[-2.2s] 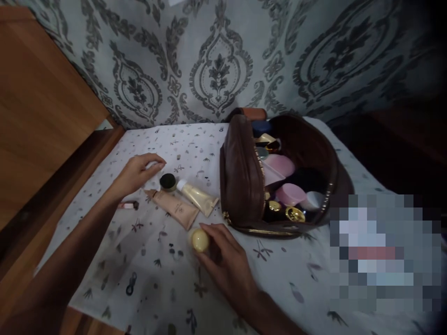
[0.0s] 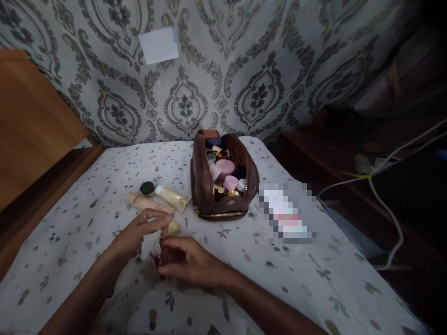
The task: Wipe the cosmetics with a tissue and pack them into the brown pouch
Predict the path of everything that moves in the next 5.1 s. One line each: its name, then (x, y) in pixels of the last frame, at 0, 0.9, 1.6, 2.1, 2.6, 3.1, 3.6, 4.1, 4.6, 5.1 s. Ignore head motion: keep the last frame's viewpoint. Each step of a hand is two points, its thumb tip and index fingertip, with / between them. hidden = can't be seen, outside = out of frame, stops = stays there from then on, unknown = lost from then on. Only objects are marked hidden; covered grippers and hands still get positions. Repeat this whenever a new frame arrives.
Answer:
red lipstick: (159, 256) (178, 220) (140, 251) (150, 262) (138, 258) (149, 264) (132, 261) (143, 259) (134, 253) (140, 256)
white tissue: (149, 246) (163, 245) (119, 254) (130, 271) (117, 255) (142, 268) (111, 266) (134, 265) (110, 245) (125, 254)
left hand: (172, 212)/(163, 233) (167, 219)/(171, 219) (130, 240)/(127, 238) (133, 266)/(142, 260) (113, 253)/(123, 247) (139, 263)/(150, 259) (115, 262)/(122, 256) (137, 262)/(143, 254) (113, 239)/(117, 235) (130, 249)/(135, 245)
right hand: (154, 275)/(158, 265) (171, 230)/(176, 217) (150, 256)/(152, 250) (152, 259)/(149, 255) (150, 257)/(148, 256) (154, 260)/(150, 260) (143, 260)/(145, 257) (151, 259)/(143, 254) (149, 256)/(147, 255) (149, 256)/(145, 249)

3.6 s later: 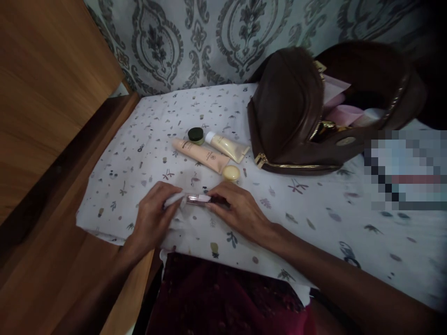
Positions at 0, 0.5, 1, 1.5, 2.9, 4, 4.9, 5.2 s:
red lipstick: (200, 198) (210, 200) (199, 192) (207, 195) (199, 192) (255, 183) outside (342, 39)
white tissue: (175, 201) (198, 204) (168, 184) (185, 193) (171, 188) (209, 182) (225, 182) (218, 180)
left hand: (178, 198)/(184, 194) (201, 202)/(207, 195) (170, 179)/(173, 176) (190, 190)/(194, 186) (175, 184)/(176, 179) (233, 155)/(230, 151) (244, 159)/(242, 167) (233, 162)/(234, 169)
right hand: (205, 202)/(205, 200) (209, 203)/(201, 197) (209, 200)/(205, 198) (208, 200)/(202, 193) (204, 200)/(203, 193) (268, 206)/(258, 199) (404, 19)/(399, 29) (341, 36)/(346, 41)

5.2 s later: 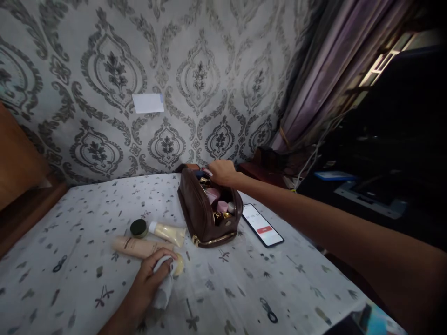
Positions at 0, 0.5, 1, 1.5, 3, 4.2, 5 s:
pale yellow tube with white cap: (167, 233) (167, 233) (167, 233) (167, 233) (159, 287) (144, 303) (149, 299)
white tissue: (163, 283) (164, 286) (165, 278) (140, 257) hidden (166, 325) (163, 327)
left hand: (172, 258)/(175, 261) (173, 261)/(177, 264) (172, 260)/(176, 263) (144, 238)/(149, 240) (149, 283)/(163, 263) (160, 318)/(167, 306) (155, 325)/(165, 304)
right hand: (206, 173)/(210, 172) (206, 179)/(207, 178) (212, 167)/(213, 172) (178, 255)/(177, 266) (172, 304)/(167, 263) outside/(160, 312) outside/(160, 304)

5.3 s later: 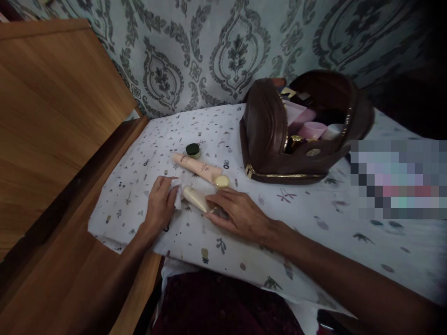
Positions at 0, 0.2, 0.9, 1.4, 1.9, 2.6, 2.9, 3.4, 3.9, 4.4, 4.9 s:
pale yellow tube with white cap: (198, 199) (196, 195) (197, 199) (200, 197) (194, 201) (179, 206) (176, 207) (173, 207) (174, 204) (175, 210) (176, 206)
white tissue: (177, 196) (177, 197) (180, 195) (193, 225) (181, 228) (172, 215) (154, 213) (154, 209) (181, 208) (178, 213) (165, 214)
left hand: (175, 186)/(180, 181) (174, 187)/(178, 181) (177, 186)/(182, 182) (188, 213)/(201, 208) (176, 221)/(189, 213) (165, 205)/(171, 200) (152, 199)/(156, 202) (150, 197)/(153, 198) (176, 206)/(180, 196) (171, 212)/(179, 201) (163, 202)/(168, 201)
right hand: (205, 213)/(208, 207) (208, 205)/(207, 205) (209, 198)/(212, 211) (214, 197)/(216, 200) (198, 184)/(192, 192) (191, 214)/(184, 203) (190, 215)/(182, 199) (189, 217)/(180, 204) (194, 208)/(184, 199) (187, 215)/(182, 205) (183, 213)/(186, 201)

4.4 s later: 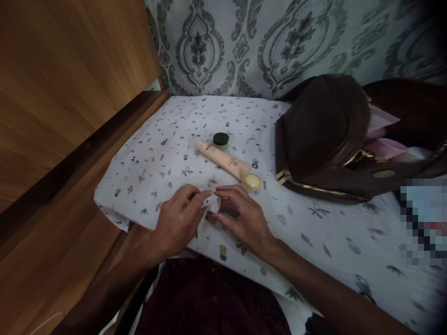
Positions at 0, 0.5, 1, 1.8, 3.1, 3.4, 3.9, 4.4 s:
pale yellow tube with white cap: (201, 200) (203, 196) (200, 215) (181, 212) (317, 215) outside hidden outside
white tissue: (208, 206) (186, 201) (182, 194) (172, 187) (282, 167) (346, 134) outside (323, 105)
left hand: (200, 202)/(210, 192) (186, 188)/(190, 189) (188, 182)/(180, 193) (177, 177)/(173, 185) (295, 157)/(277, 174) (389, 106)/(333, 145) unknown
right hand: (213, 208)/(211, 197) (212, 205)/(214, 193) (218, 210)/(208, 203) (181, 219)/(177, 208) (280, 197)/(265, 187) unknown

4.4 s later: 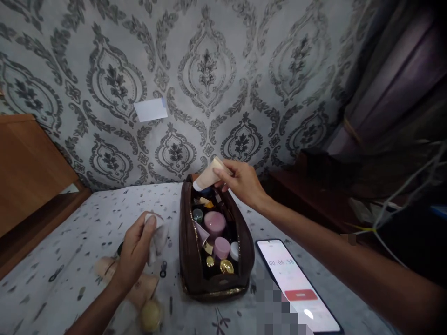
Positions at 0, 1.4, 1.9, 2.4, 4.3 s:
pale yellow tube with white cap: (210, 175) (221, 166) (200, 182) (196, 195) hidden
white tissue: (156, 236) (163, 197) hidden hidden (182, 221)
left hand: (154, 215)/(154, 233) (174, 180)/(174, 182) unknown
right hand: (210, 169)/(214, 176) (222, 169)/(232, 159) (201, 184)/(200, 177) (200, 189)/(192, 191) (198, 195)/(196, 199)

